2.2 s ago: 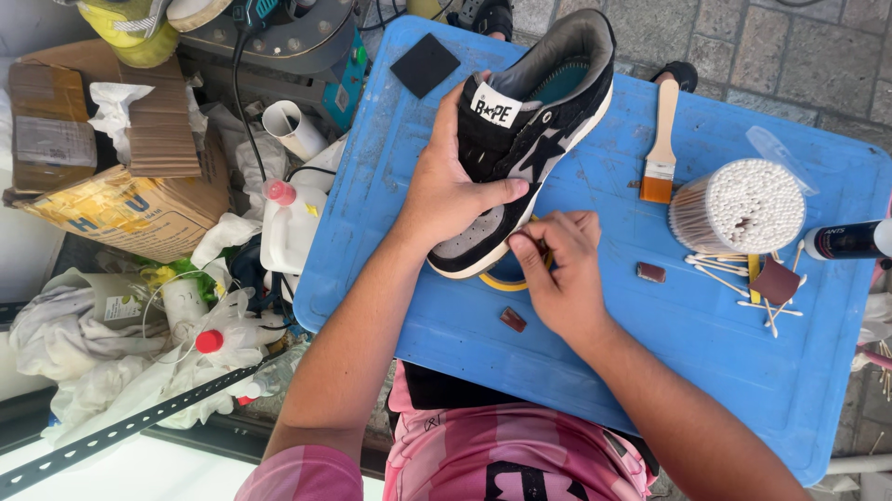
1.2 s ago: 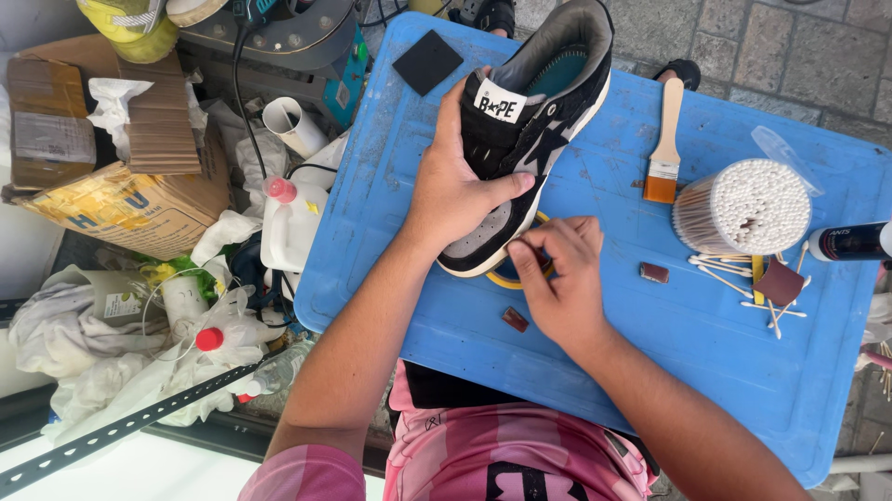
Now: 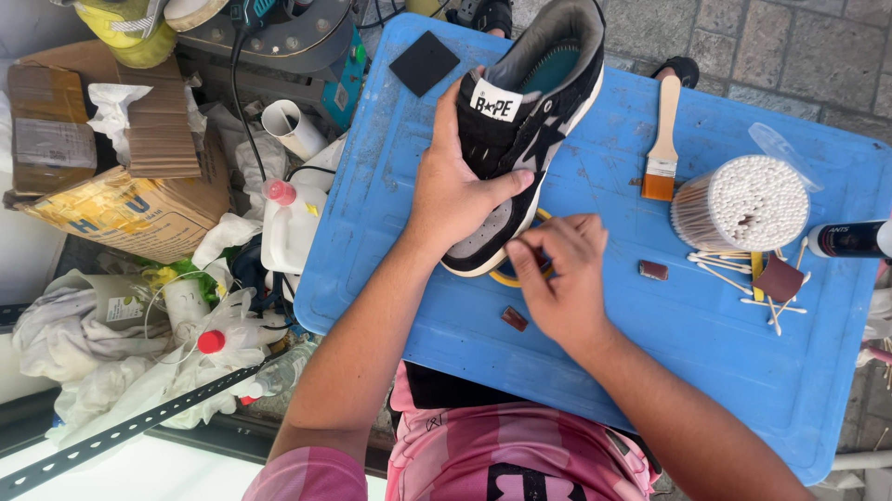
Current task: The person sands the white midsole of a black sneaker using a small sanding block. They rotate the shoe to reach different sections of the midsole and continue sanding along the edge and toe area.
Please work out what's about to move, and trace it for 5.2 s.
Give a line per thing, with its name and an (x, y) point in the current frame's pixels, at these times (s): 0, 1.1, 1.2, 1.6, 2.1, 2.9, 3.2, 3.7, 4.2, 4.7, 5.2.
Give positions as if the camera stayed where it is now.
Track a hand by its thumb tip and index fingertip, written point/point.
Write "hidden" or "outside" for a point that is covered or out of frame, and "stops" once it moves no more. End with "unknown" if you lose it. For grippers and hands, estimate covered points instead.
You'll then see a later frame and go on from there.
small reddish-brown sanding block: (521, 242) (536, 228) (535, 232) (538, 226) (520, 220) (505, 242) (505, 242) (517, 228) (518, 227) (509, 238) (500, 248)
left hand: (530, 174)/(475, 71) (528, 169)/(467, 70) (521, 165)/(459, 69) (512, 161)/(459, 77) (511, 160)/(462, 77) (508, 163)/(460, 78) (508, 162)/(461, 80) stops
right hand: (509, 246)/(519, 255) (525, 231)/(533, 241) (525, 235)/(535, 241) (538, 237)/(533, 218) (529, 229)/(529, 211) (513, 240)/(517, 232) (514, 239)/(517, 230) (526, 228)/(526, 220) (526, 228)/(524, 219) (517, 236)/(513, 229) (516, 238)/(515, 231)

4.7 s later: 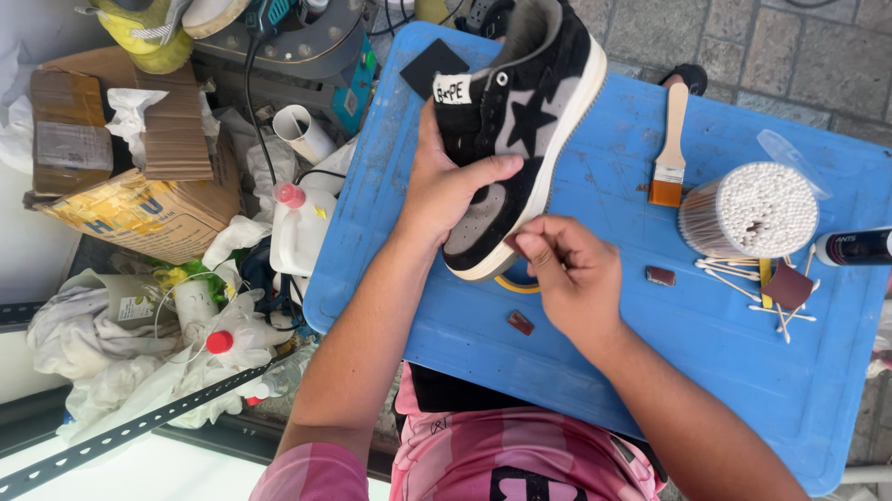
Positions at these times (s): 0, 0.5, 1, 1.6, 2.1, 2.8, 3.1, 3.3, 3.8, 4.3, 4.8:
black and grey sneaker with white midsole: (517, 134) (521, 134) (519, 133) (535, 135) (542, 136) (534, 135) (531, 134) (530, 132) (526, 128) (524, 125) (520, 123)
small reddish-brown sanding block: (516, 242) (507, 251) (524, 234) (556, 231) (556, 231) (546, 228) (545, 225) (535, 233) (564, 223) (598, 211) (580, 218)
left hand: (515, 162)/(468, 88) (515, 168)/(472, 92) (517, 166)/(471, 85) (525, 178)/(483, 75) (530, 183)/(486, 70) (525, 177)/(479, 76) (522, 175)/(480, 79) (520, 173)/(481, 86) (510, 169)/(473, 86) (499, 170)/(464, 85) (505, 163)/(463, 84)
right hand: (524, 239)/(520, 233) (523, 242)/(522, 235) (532, 231)/(529, 229) (570, 233)/(571, 220) (572, 234)/(569, 217) (554, 234)/(563, 216) (551, 236)/(559, 214) (538, 246)/(545, 221) (577, 229)/(582, 207) (613, 216)/(622, 202) (592, 223)/(598, 208)

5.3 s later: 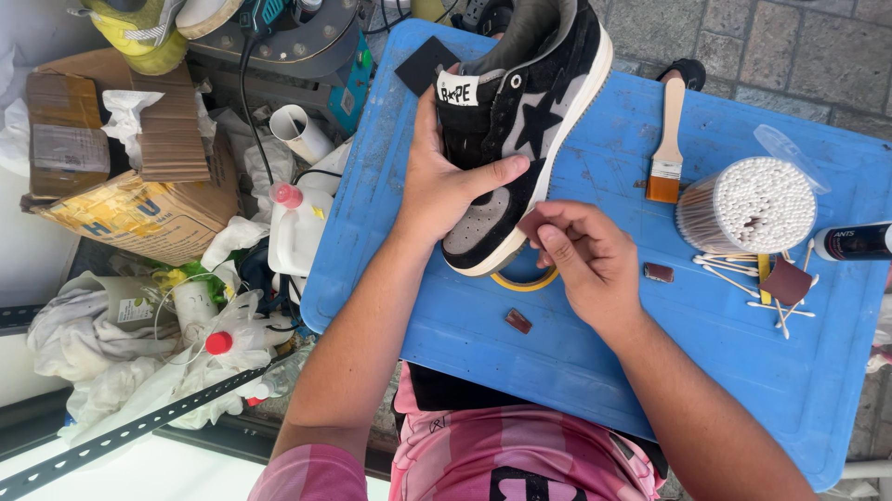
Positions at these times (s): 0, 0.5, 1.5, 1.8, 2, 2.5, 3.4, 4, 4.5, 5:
black and grey sneaker with white midsole: (521, 128) (531, 139) stops
small reddish-brown sanding block: (534, 225) (550, 238) (537, 248) (532, 251) (526, 259) (521, 262) (517, 269) (516, 269) (522, 271) (512, 278)
left hand: (522, 163)/(461, 70) (539, 174)/(481, 92) stops
right hand: (548, 233)/(540, 209) (557, 243)/(562, 224) (544, 252)/(543, 247) (538, 256)/(539, 250) (533, 261)/(532, 256) (528, 267)/(531, 260) (525, 271)/(528, 264) (523, 275)/(529, 268) (529, 273)/(536, 265) (518, 283)/(525, 273)

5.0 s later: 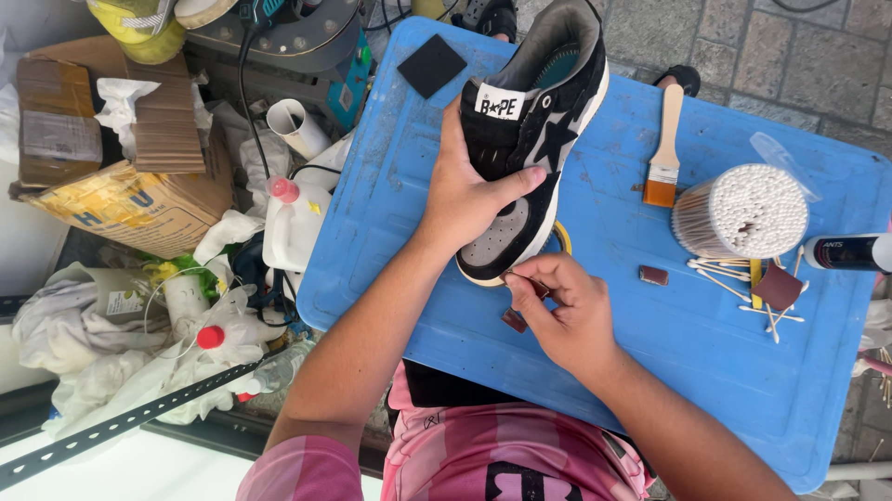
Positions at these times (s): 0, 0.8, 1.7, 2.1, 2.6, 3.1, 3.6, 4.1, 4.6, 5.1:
black and grey sneaker with white midsole: (534, 141) (515, 135) (516, 135) (513, 132) (512, 132) (512, 133) (511, 131) (506, 127) (508, 108) (517, 109)
small reddish-brown sanding block: (509, 277) (536, 254) (532, 255) (531, 255) (530, 255) (532, 255) (532, 257) (546, 252) (572, 225) (559, 233)
left hand: (539, 174)/(488, 87) (538, 158)/(473, 85) (539, 159)/(470, 84) (537, 156)/(474, 85) (536, 157)/(473, 89) (535, 156)/(471, 85) (535, 156)/(467, 86) (542, 145)/(464, 85) (550, 125)/(450, 67) (560, 170)/(468, 80)
right hand: (514, 282)/(521, 272) (544, 261)/(541, 258) (541, 260)/(536, 253) (538, 260)/(535, 251) (538, 261)/(534, 254) (540, 258)/(536, 251) (538, 261)/(537, 253) (552, 256)/(546, 252) (579, 228)/(572, 227) (564, 240)/(558, 234)

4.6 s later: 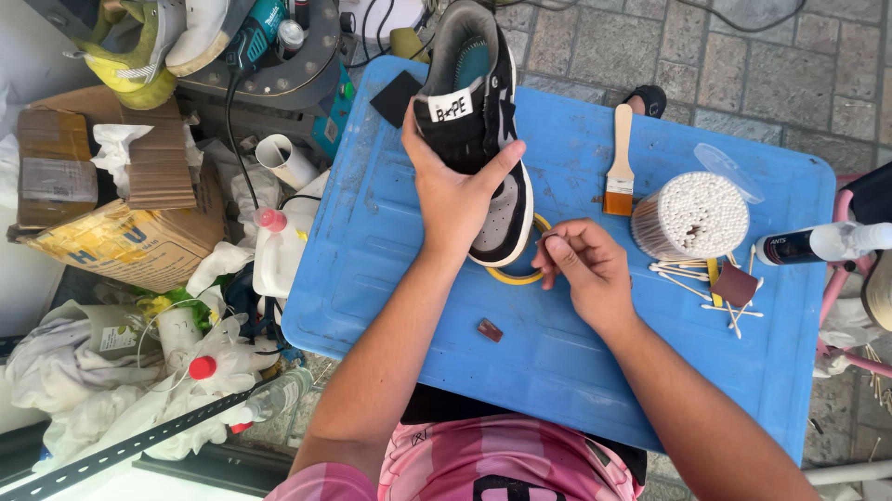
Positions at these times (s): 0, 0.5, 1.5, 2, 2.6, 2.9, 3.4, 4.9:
small reddish-brown sanding block: (548, 239) (536, 248) (529, 251) (531, 248) (524, 257) (525, 256) (523, 256) (558, 249)
left hand: (516, 147)/(422, 99) (530, 188)/(438, 110) (515, 185)/(451, 122) (514, 184)/(449, 123) (513, 185)/(447, 122) (513, 185)/(445, 123) (511, 185)/(447, 124) (505, 182)/(447, 128)
right hand: (554, 242)/(548, 241) (540, 254)/(535, 249) (534, 259)/(534, 255) (535, 258)/(535, 254) (528, 260)/(528, 257) (529, 259)/(528, 255) (527, 261)/(528, 257) (549, 260)/(566, 238)

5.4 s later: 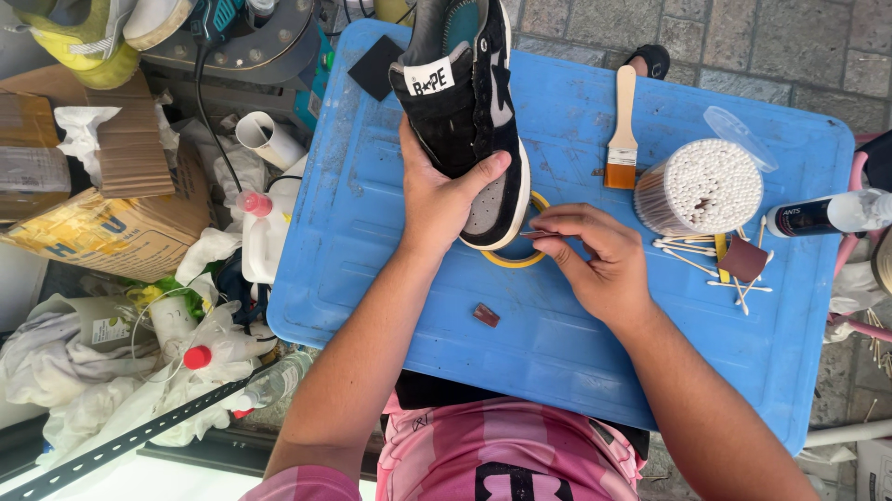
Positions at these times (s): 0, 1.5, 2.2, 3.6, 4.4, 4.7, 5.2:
small reddish-brown sanding block: (539, 234) (522, 247) (539, 216) (536, 212) (535, 216) (529, 220) (528, 219)
right hand: (539, 245)/(538, 229) (529, 237)/(523, 232) (542, 212)/(542, 190) (533, 226)/(547, 194) (531, 231)/(529, 210) (522, 246)/(520, 228) (523, 242)/(522, 227)

